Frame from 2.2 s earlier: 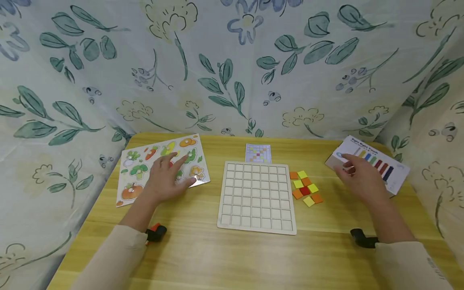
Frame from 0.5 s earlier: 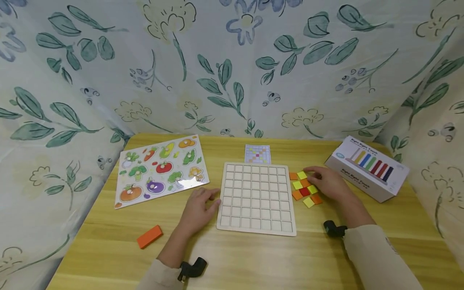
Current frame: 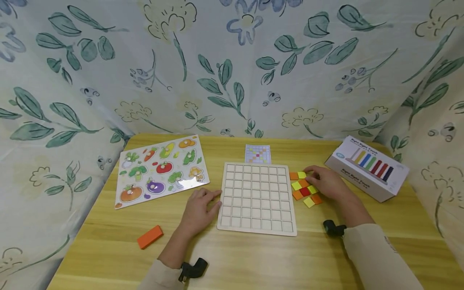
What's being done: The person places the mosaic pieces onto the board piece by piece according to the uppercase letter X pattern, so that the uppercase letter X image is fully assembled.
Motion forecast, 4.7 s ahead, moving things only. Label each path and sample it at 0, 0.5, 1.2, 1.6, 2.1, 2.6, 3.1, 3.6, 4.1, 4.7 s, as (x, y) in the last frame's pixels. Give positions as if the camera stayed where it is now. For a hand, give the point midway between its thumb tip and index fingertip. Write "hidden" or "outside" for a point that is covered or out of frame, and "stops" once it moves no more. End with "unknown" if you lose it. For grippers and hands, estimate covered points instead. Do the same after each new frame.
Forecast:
yellow square tile: (302, 175) (301, 173) (273, 172) (250, 175) (240, 176) stops
right hand: (310, 176) (309, 175) (280, 174) (256, 177) (245, 178) (245, 178) (245, 178) (262, 175) (293, 170) (300, 174)

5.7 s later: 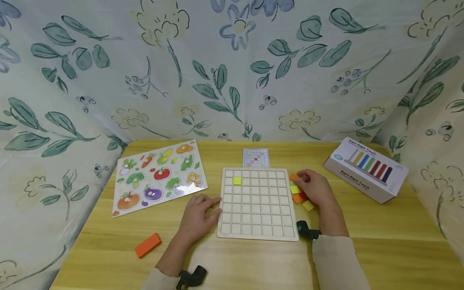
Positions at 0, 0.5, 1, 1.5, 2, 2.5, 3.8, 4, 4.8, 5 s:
orange square tile: (294, 177) (294, 176) (294, 177) (293, 179) (294, 177) (293, 173) (272, 182) stops
right hand: (300, 177) (300, 177) (299, 178) (299, 179) (301, 177) (299, 175) (286, 179) (297, 177) (307, 182) (308, 183)

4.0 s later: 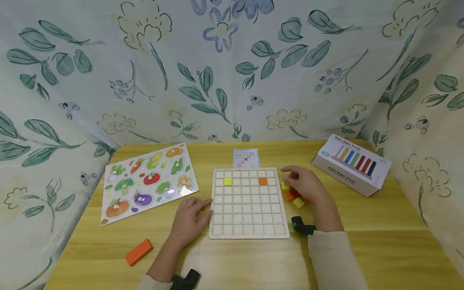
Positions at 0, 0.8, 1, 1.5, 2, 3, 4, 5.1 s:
yellow square tile: (285, 185) (285, 185) (285, 185) (284, 185) (286, 184) (285, 183) (256, 185) (239, 191)
right hand: (286, 175) (296, 180) (297, 181) (290, 185) (292, 185) (290, 185) (261, 188) (243, 193)

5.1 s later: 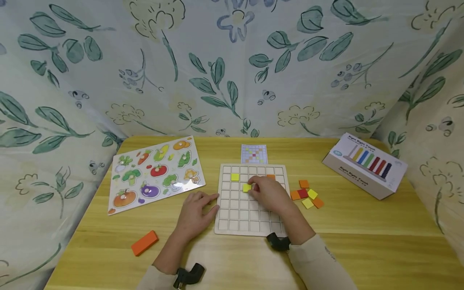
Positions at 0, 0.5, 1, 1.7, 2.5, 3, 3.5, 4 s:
right hand: (251, 190) (249, 187) (249, 188) (278, 180) (312, 183) stops

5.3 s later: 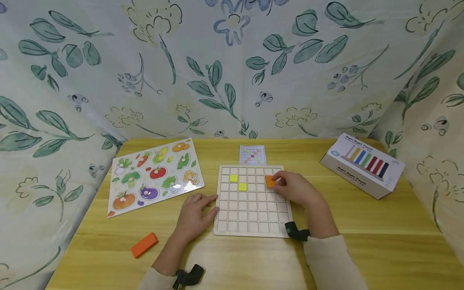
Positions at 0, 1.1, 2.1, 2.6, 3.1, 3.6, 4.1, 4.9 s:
orange square tile: (270, 184) (261, 187) stops
red square tile: hidden hidden (300, 193) (300, 190) (300, 189) (295, 185) (278, 187) (257, 195)
right hand: (276, 186) (269, 187) (307, 191) (307, 191) (306, 191) (301, 189) (284, 191) (264, 198)

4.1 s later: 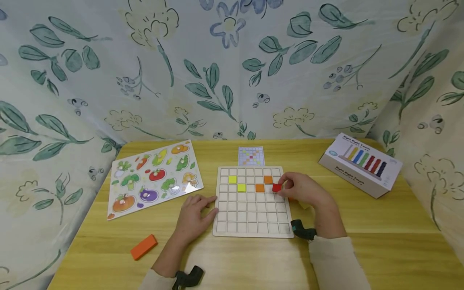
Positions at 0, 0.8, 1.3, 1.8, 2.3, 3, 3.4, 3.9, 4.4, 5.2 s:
red square tile: (276, 188) (256, 195) (252, 196) stops
orange square tile: (292, 196) (292, 196) (292, 196) (292, 196) (292, 196) (292, 196) (292, 196) (290, 190) (292, 192) (292, 186)
right hand: (283, 191) (263, 198) (257, 199) (257, 199) (262, 196) (297, 192) (299, 196) (298, 191) (297, 192) (299, 188)

